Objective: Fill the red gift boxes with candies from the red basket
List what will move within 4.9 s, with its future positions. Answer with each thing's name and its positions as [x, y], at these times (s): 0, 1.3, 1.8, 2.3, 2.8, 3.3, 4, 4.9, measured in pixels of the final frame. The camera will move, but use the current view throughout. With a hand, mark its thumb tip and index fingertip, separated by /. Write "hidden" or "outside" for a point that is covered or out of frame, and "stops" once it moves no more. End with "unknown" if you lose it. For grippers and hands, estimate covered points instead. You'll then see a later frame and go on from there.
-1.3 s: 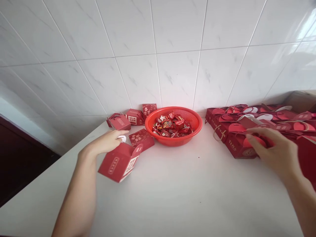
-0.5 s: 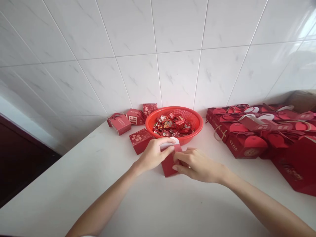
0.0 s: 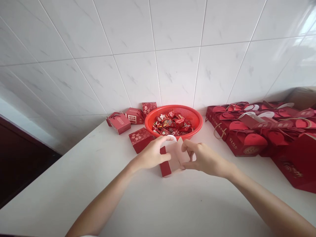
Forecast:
left hand: [171, 155]/[175, 140] [156, 143]/[159, 135] [170, 140]/[174, 136] [171, 122]/[174, 121] [175, 133]/[178, 130] [176, 131]/[172, 128] [179, 113]/[169, 119] [171, 120]/[180, 115]
right hand: [181, 166]/[184, 156] [190, 138]/[193, 140] [177, 120]/[179, 122] [179, 120]/[181, 121] [179, 121]/[179, 121] [179, 121]/[179, 121] [178, 117]/[181, 118] [182, 117]/[181, 113]

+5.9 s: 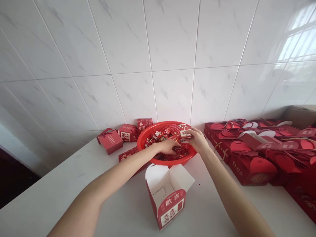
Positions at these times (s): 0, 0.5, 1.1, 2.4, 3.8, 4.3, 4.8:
left hand: [176, 155]/[180, 152] [179, 136]/[174, 135] [179, 137]/[176, 136] [180, 135]/[178, 135] [176, 156]/[179, 153] [185, 156]/[187, 153] [182, 155]/[182, 153]

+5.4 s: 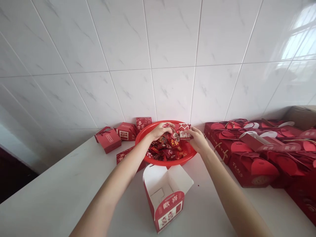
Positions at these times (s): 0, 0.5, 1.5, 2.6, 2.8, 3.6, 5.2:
left hand: [173, 132]/[175, 128] [173, 131]/[176, 124] [177, 129]/[180, 122] [174, 131]/[177, 126] [169, 127]/[174, 125] [176, 129]/[175, 127] [166, 145]/[168, 139]

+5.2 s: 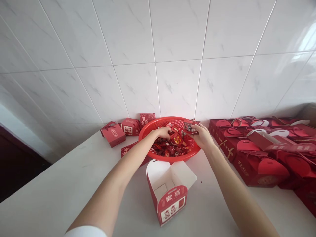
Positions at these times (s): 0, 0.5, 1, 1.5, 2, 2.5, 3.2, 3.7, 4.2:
handful of red wrapped candies: [191, 128] [190, 128] [190, 128] [190, 127] [191, 124] [175, 135] [162, 174] [157, 189] [159, 226]
left hand: [169, 141]/[171, 135] [170, 143]/[172, 140] [170, 130]/[174, 129] [170, 127]/[174, 126] [181, 129]/[189, 126] [161, 135]/[175, 128] [155, 152]/[155, 153] [149, 188]/[151, 177] [146, 198]/[155, 177]
right hand: [189, 125]/[194, 125] [189, 125]/[193, 125] [189, 125]/[193, 125] [189, 126]/[192, 125] [190, 129]/[191, 125] [179, 133]/[176, 128] [168, 184]/[164, 168] [161, 174]/[166, 174] [163, 176]/[161, 170]

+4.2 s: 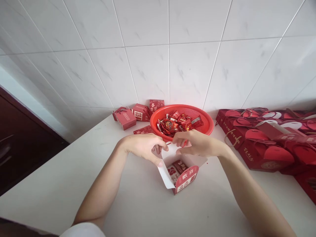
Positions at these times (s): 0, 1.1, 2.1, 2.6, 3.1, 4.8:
red gift box with rounded flaps: [181, 171] [186, 181] [187, 182] [191, 181] [195, 172] hidden
left hand: [162, 167]/[167, 154] [169, 177]/[173, 163] [181, 173]/[181, 167] [194, 187]/[187, 172] [199, 173]/[198, 162] [126, 110]/[127, 105]
right hand: [176, 152]/[174, 148] [204, 205]/[194, 163] [192, 177]/[192, 169] [200, 169]/[201, 164] [192, 174]/[193, 157] unknown

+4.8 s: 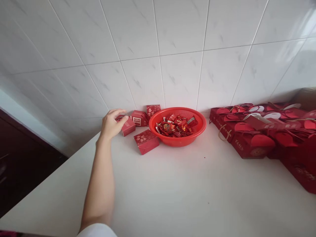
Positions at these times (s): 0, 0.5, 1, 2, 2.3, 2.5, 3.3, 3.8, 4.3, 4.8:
red gift box with rope handles: [126, 126] [126, 125] [124, 113] [193, 157] [191, 157] [190, 161] [188, 166] stops
red and gold wrapped candy: hidden hidden hidden hidden hidden hidden hidden hidden [184, 123] [185, 114]
left hand: [126, 116]/[126, 112] [133, 116]/[118, 114] [128, 109]/[108, 99] [194, 165]/[192, 142] [186, 148]/[182, 159] [186, 163]/[187, 152] [176, 176]/[180, 143] [173, 141]/[174, 133] [182, 125]/[185, 122] [182, 112]/[185, 107]

